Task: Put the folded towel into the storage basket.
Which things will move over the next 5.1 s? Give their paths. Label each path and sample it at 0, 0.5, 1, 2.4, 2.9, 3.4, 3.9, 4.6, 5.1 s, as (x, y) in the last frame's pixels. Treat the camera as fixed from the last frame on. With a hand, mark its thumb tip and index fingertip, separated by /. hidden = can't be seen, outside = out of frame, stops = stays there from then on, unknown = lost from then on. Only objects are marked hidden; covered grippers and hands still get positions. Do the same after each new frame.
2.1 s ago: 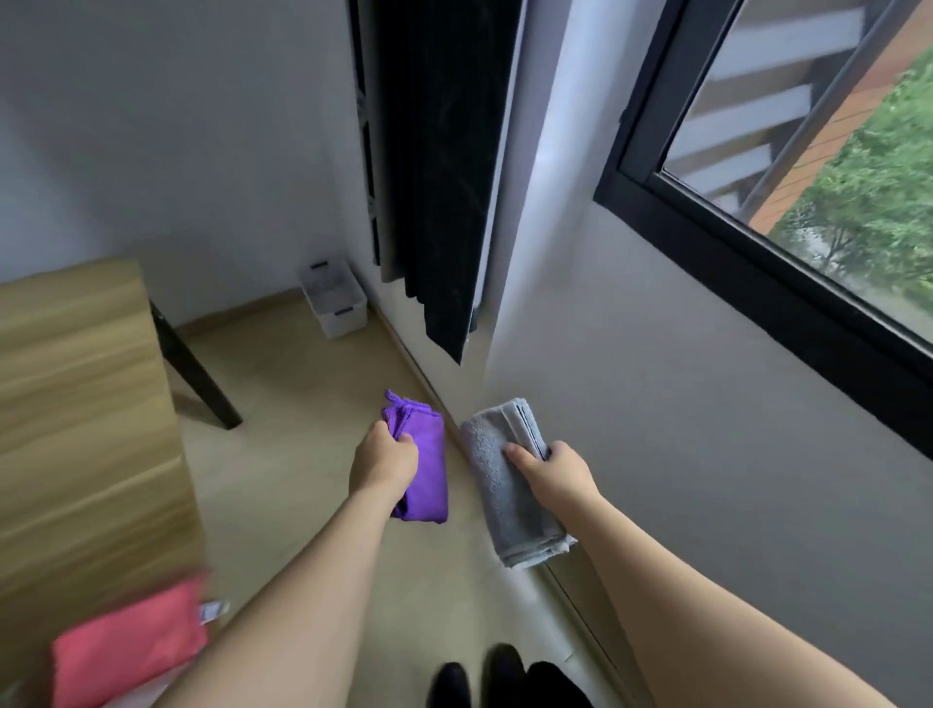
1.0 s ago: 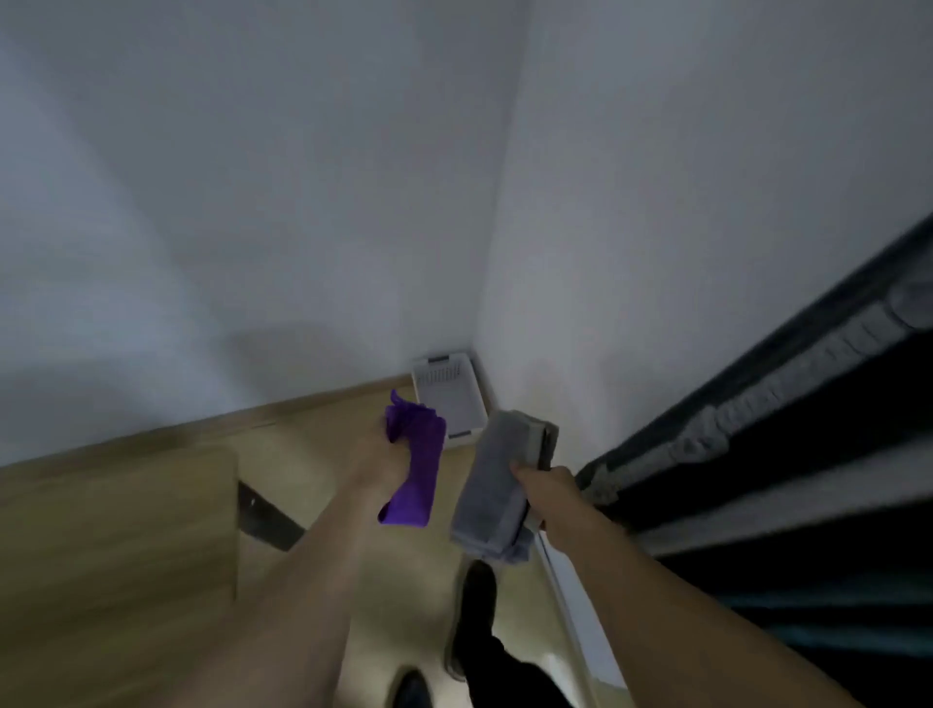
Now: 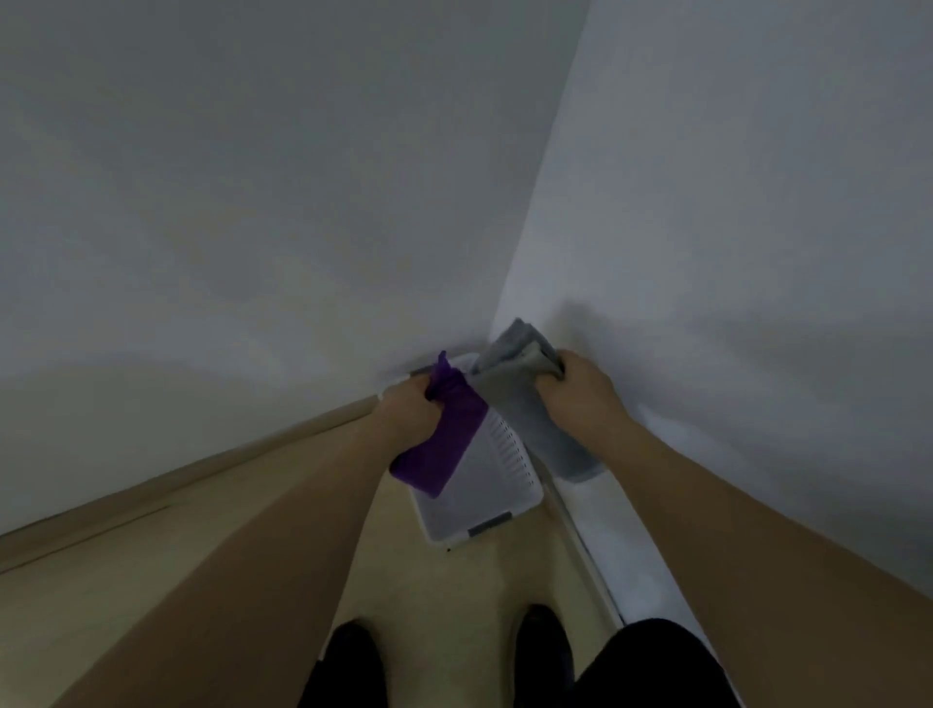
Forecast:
purple folded towel: (445, 431) (468, 484) (478, 500) (465, 502) stops
gray folded towel: (534, 400) (482, 373) (465, 381) (450, 461) (447, 466) (462, 454) stops
left hand: (434, 399)/(441, 395) (474, 462)/(471, 445) (477, 484)/(479, 467) (409, 461)/(413, 447) (405, 459)/(411, 445) (421, 434)/(410, 401) unknown
right hand: (539, 367)/(534, 366) (493, 369)/(496, 350) (475, 375)/(468, 358) (440, 444)/(436, 441) (440, 451)/(431, 431) (522, 474)/(517, 433) unknown

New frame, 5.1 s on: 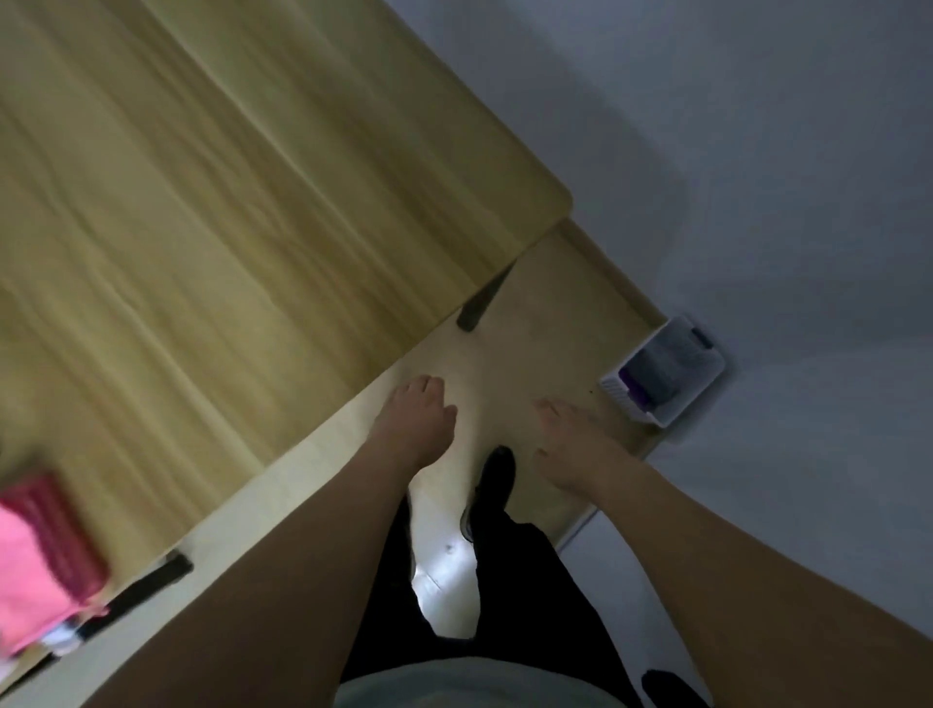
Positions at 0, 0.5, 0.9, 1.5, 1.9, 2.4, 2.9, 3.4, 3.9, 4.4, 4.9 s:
purple folded towel: hidden hidden outside outside outside outside outside outside outside outside (478, 586)
left hand: (452, 404)/(438, 384) (322, 467)/(315, 438) (156, 550)/(173, 527) outside outside outside outside outside outside outside (513, 598)/(518, 592)
right hand: (537, 442)/(536, 396) (408, 485)/(412, 427) (238, 598)/(260, 523) outside/(54, 629) outside outside outside outside outside outside outside

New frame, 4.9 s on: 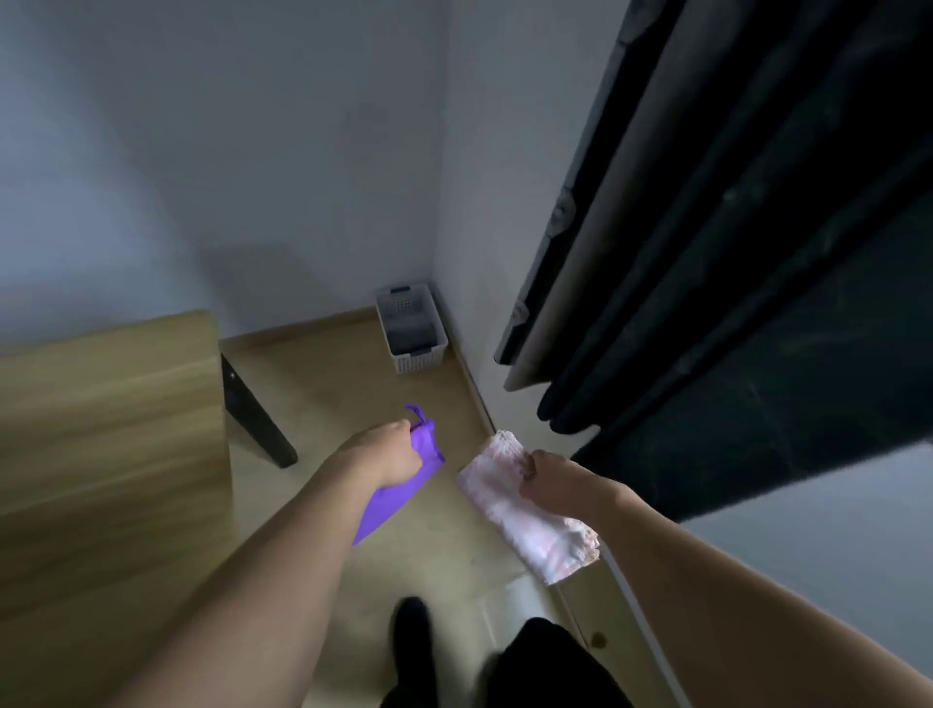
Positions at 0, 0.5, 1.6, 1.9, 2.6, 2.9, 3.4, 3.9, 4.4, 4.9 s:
purple folded towel: (399, 479) (385, 317) (392, 278) (408, 300) (410, 318) (413, 317) (409, 320) stops
pale pink patterned towel: (528, 507) (468, 329) (399, 305) (404, 335) (409, 355) (410, 358) (410, 361) (410, 360) (415, 348) (415, 348)
left hand: (403, 450)/(406, 448) (381, 296)/(382, 293) (386, 271)/(387, 271) (404, 295)/(407, 291) (404, 313)/(407, 310) (410, 316)/(415, 311) (409, 322)/(420, 318) (404, 322)/(410, 318) (396, 304)/(403, 296) (382, 206)/(382, 199)
right hand: (527, 477)/(528, 481) (472, 314)/(471, 321) (407, 302)/(408, 306) (408, 330)/(410, 330) (408, 347)/(410, 352) (409, 350)/(411, 354) (407, 354)/(410, 357) (410, 354)/(410, 351) (421, 317)/(422, 304) (420, 223)/(422, 227)

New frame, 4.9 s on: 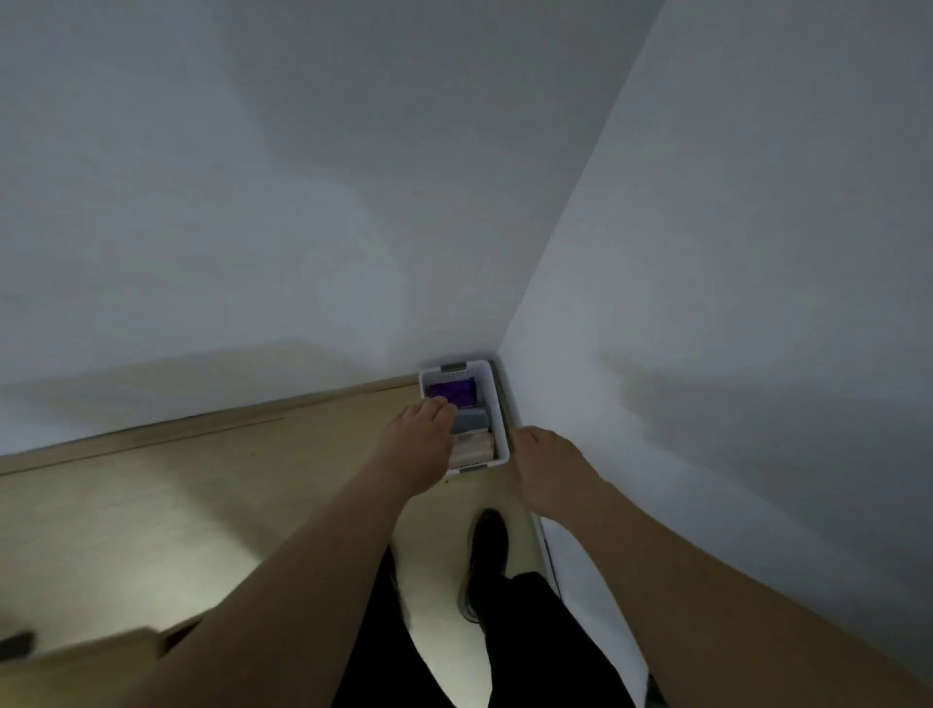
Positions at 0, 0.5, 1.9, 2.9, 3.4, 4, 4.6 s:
left hand: (455, 426)/(454, 396) (342, 577)/(334, 526) outside unknown
right hand: (517, 467)/(517, 450) (435, 610)/(434, 535) outside unknown

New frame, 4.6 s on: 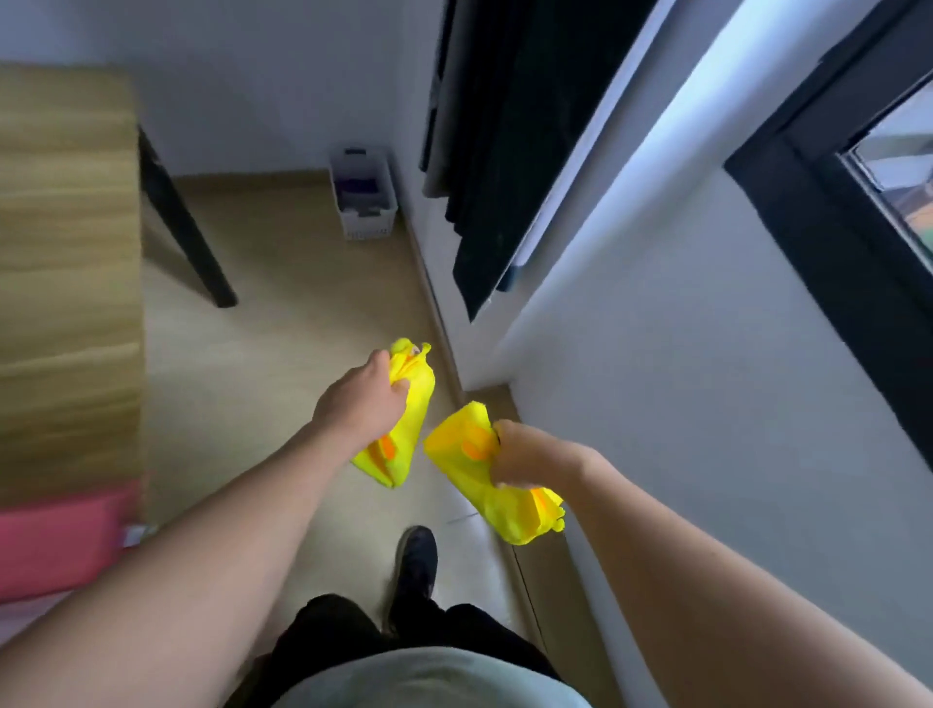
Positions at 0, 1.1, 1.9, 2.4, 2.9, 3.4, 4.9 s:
yellow folded towel with white tag: (398, 415) (274, 79) (312, 41) (358, 191) (365, 214) (359, 207) (359, 207)
yellow folded towel: (493, 474) (339, 132) (351, 114) (394, 227) (394, 223) (362, 178) (358, 198)
left hand: (405, 375)/(384, 373) (280, 92)/(287, 103) (313, 49)/(318, 53) (368, 187)/(370, 190) (373, 210)/(376, 206) (324, 162)/(330, 158) (331, 174)/(336, 173)
right hand: (499, 478)/(497, 451) (355, 126)/(352, 129) (355, 99)/(357, 112) (398, 220)/(396, 214) (399, 217)/(395, 208) (362, 169)/(364, 174) (348, 195)/(354, 196)

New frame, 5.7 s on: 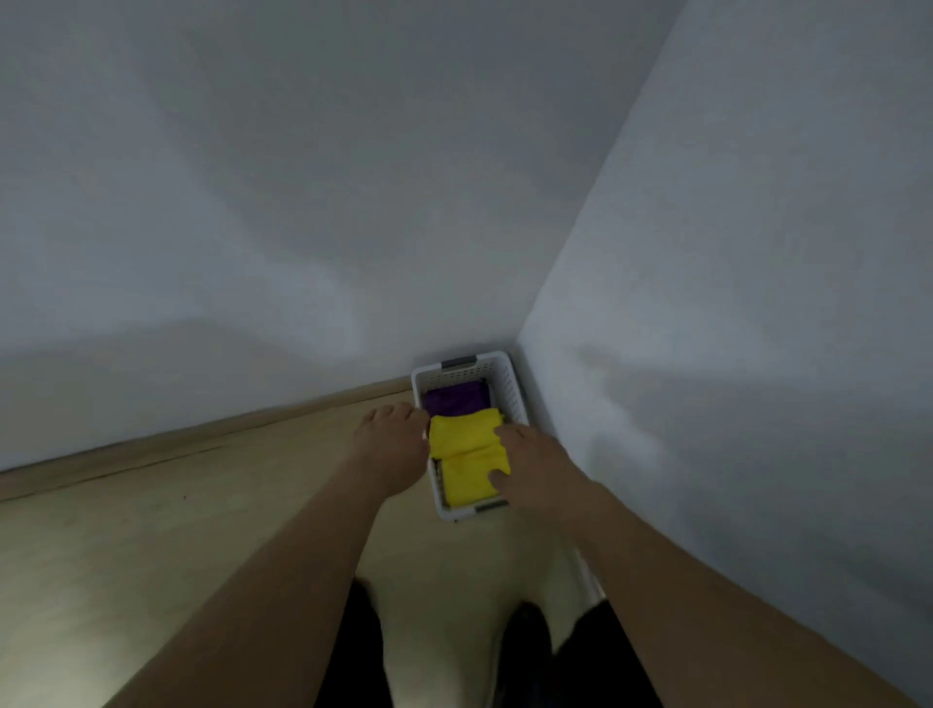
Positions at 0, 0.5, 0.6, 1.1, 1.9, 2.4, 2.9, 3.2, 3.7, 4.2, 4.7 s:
left hand: (424, 433)/(423, 412) outside/(250, 662) outside unknown
right hand: (490, 466)/(497, 423) outside/(575, 620) outside unknown

